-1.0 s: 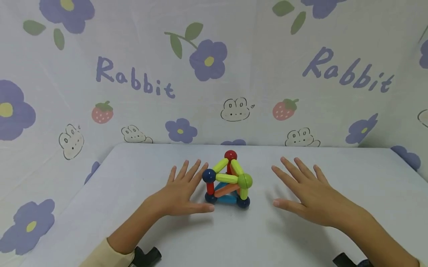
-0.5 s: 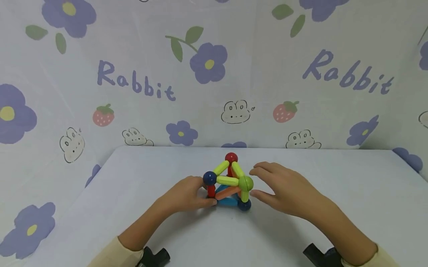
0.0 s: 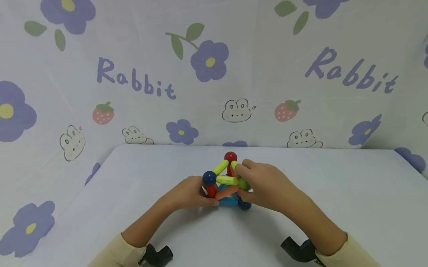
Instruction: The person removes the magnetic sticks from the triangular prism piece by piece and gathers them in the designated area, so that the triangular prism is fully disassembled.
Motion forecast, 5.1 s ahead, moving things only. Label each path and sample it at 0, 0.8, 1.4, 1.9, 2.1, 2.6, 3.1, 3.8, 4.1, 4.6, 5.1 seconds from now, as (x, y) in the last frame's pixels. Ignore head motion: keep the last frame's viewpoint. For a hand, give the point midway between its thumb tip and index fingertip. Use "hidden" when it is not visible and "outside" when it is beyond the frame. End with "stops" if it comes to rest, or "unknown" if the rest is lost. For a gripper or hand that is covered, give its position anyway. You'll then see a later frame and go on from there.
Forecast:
green magnetic ball: (244, 183) (247, 181) (259, 167) (262, 157) (260, 153) (258, 150) (255, 148) stops
right hand: (241, 182) (245, 177) (249, 164) (255, 156) (255, 154) (255, 150) (254, 148) (254, 148) (255, 147) (255, 174) (253, 191)

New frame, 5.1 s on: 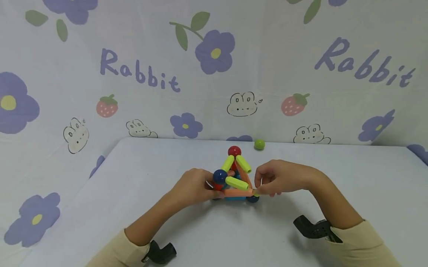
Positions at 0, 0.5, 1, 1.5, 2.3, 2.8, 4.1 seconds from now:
short lime magnetic stick: (257, 192) (263, 194) (268, 199) (278, 189) (284, 156) stops
right hand: (258, 186) (264, 189) (264, 192) (275, 182) (284, 153) (284, 154) (266, 147)

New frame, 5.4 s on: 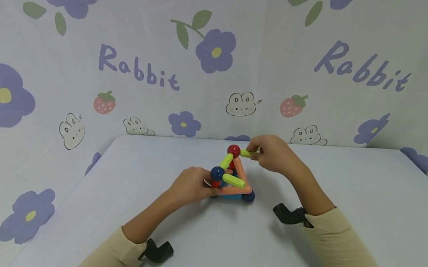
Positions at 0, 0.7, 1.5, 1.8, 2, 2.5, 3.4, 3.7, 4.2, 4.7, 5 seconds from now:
short lime magnetic stick: (249, 154) (268, 166) (283, 161) stops
short lime magnetic stick: (234, 180) (234, 180) (234, 180) (234, 180) (234, 180) (234, 180) (231, 178) (238, 177) (274, 159) (285, 168) (285, 170)
right hand: (250, 154) (268, 163) (283, 159) (283, 158) (282, 157) (249, 157) (232, 182) (237, 178) (271, 159) (284, 167) (283, 168)

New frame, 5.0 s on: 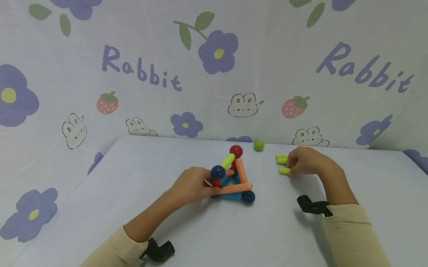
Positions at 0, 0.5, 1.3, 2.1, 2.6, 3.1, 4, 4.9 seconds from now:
long orange magnetic stick: (236, 188) (236, 188) (236, 188) (233, 192) (235, 197) (259, 173) (317, 160) (319, 162)
right hand: (285, 169) (285, 164) (279, 159) (239, 191) (245, 192) (264, 172) (316, 161) (317, 160)

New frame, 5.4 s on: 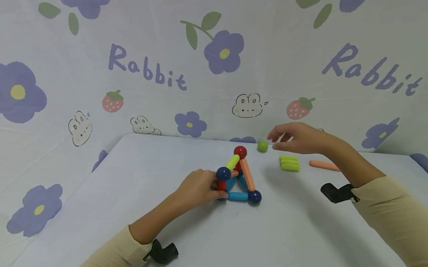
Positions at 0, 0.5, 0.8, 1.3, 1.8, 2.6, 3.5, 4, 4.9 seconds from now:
red magnetic ball: (240, 152) (240, 151) (237, 151) (240, 150) (254, 132) (276, 137) (273, 147) stops
long orange magnetic stick: (247, 175) (247, 175) (247, 175) (247, 175) (247, 175) (247, 175) (247, 175) (248, 174) (272, 195)
right hand: (269, 145) (239, 157) (239, 159) (238, 156) (251, 136) (272, 140) (273, 141) (244, 158) (275, 194)

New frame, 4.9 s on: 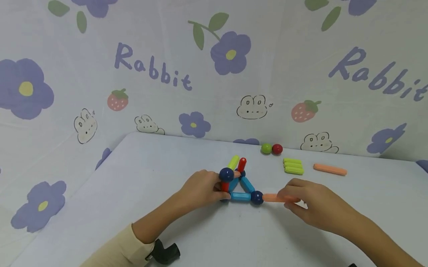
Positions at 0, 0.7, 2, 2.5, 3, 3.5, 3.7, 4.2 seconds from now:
long orange magnetic stick: (279, 198) (279, 206) (279, 209) (269, 204) (298, 205) (325, 185) (325, 178) (324, 171)
right hand: (278, 197) (270, 202) (277, 204) (265, 199) (293, 201) (316, 182) (319, 175) (317, 168)

